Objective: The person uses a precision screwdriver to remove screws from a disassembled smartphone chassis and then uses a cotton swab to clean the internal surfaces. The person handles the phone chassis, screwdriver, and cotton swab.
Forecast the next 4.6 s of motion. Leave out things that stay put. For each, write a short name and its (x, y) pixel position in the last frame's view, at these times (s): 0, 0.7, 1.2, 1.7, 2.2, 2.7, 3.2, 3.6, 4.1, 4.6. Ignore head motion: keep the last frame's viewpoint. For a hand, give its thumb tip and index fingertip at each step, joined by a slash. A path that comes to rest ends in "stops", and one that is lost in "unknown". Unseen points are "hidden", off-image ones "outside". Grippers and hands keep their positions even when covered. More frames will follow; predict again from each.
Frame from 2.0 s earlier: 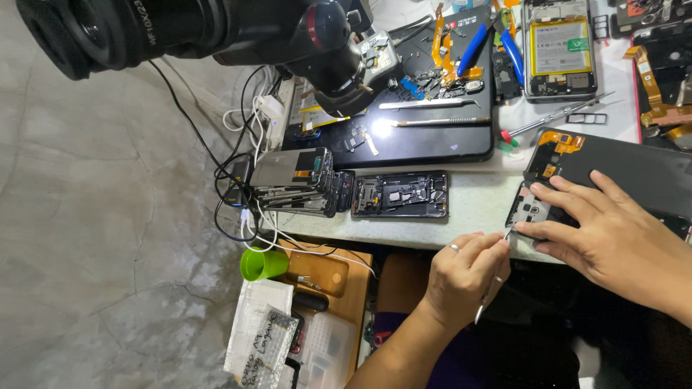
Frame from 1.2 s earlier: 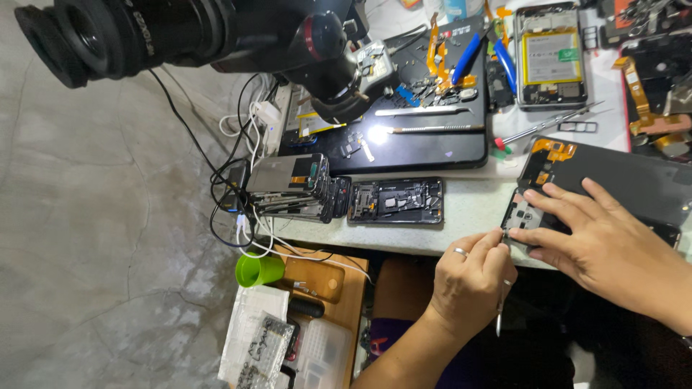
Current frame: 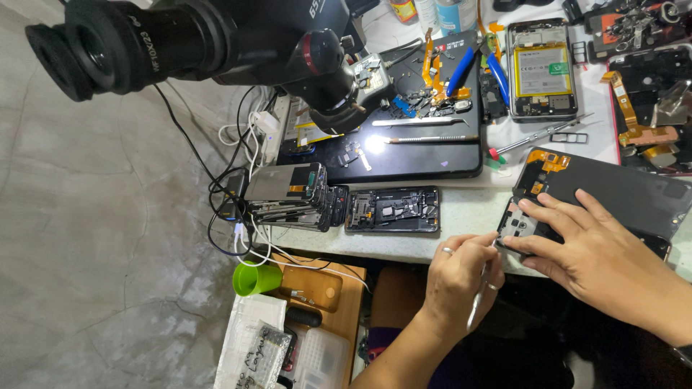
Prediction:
thin silver metal hand tool: (482, 285) (494, 289) (496, 290) (497, 291) (501, 290) (504, 287) (509, 286) (514, 292) (517, 292) (491, 295)
left hand: (501, 261)/(497, 253) (500, 263)/(497, 257) (502, 267)/(501, 253) (503, 266)/(504, 252) (505, 265)/(506, 251) (507, 263)/(507, 250) (511, 265)/(507, 256) (511, 265)/(512, 255) (512, 265)/(515, 255) (500, 269)/(499, 263)

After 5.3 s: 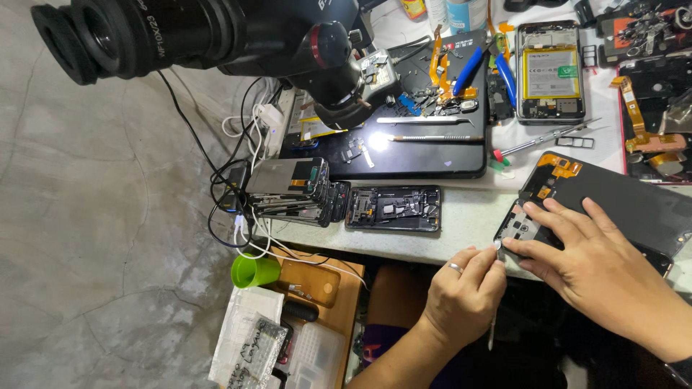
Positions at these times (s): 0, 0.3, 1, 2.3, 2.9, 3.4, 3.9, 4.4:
thin silver metal hand tool: (495, 296) (495, 296) (495, 294) (496, 291) (499, 289) (497, 287) (501, 281) (506, 260)
left hand: (499, 275)/(497, 262) (501, 273)/(497, 262) (500, 270)/(497, 262) (507, 265)/(496, 261) (505, 265)/(497, 258) (506, 270)/(500, 263) (506, 264)/(500, 257) (513, 247)/(508, 243)
right hand: (527, 271)/(508, 239) (528, 272)/(509, 240) (527, 271)/(509, 240) (529, 271)/(510, 240) (529, 271)/(510, 240) (529, 271)/(512, 239) (528, 272)/(514, 241) (529, 271)/(524, 246)

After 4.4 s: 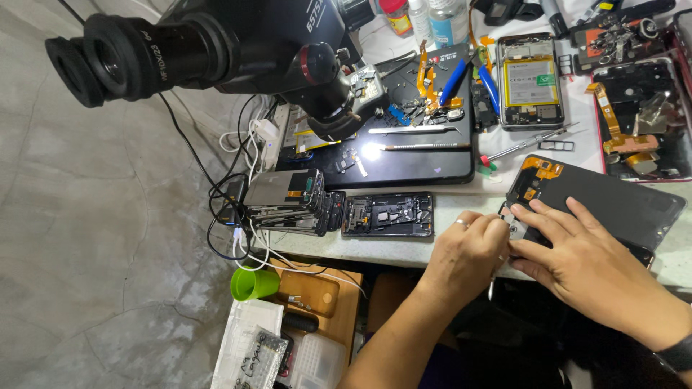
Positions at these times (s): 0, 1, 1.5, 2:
thin silver metal hand tool: (496, 259) (491, 250) (493, 239) (491, 242)
left hand: (502, 247)/(497, 243) (497, 242)/(496, 234) (499, 230)/(499, 222) (498, 235)/(499, 223)

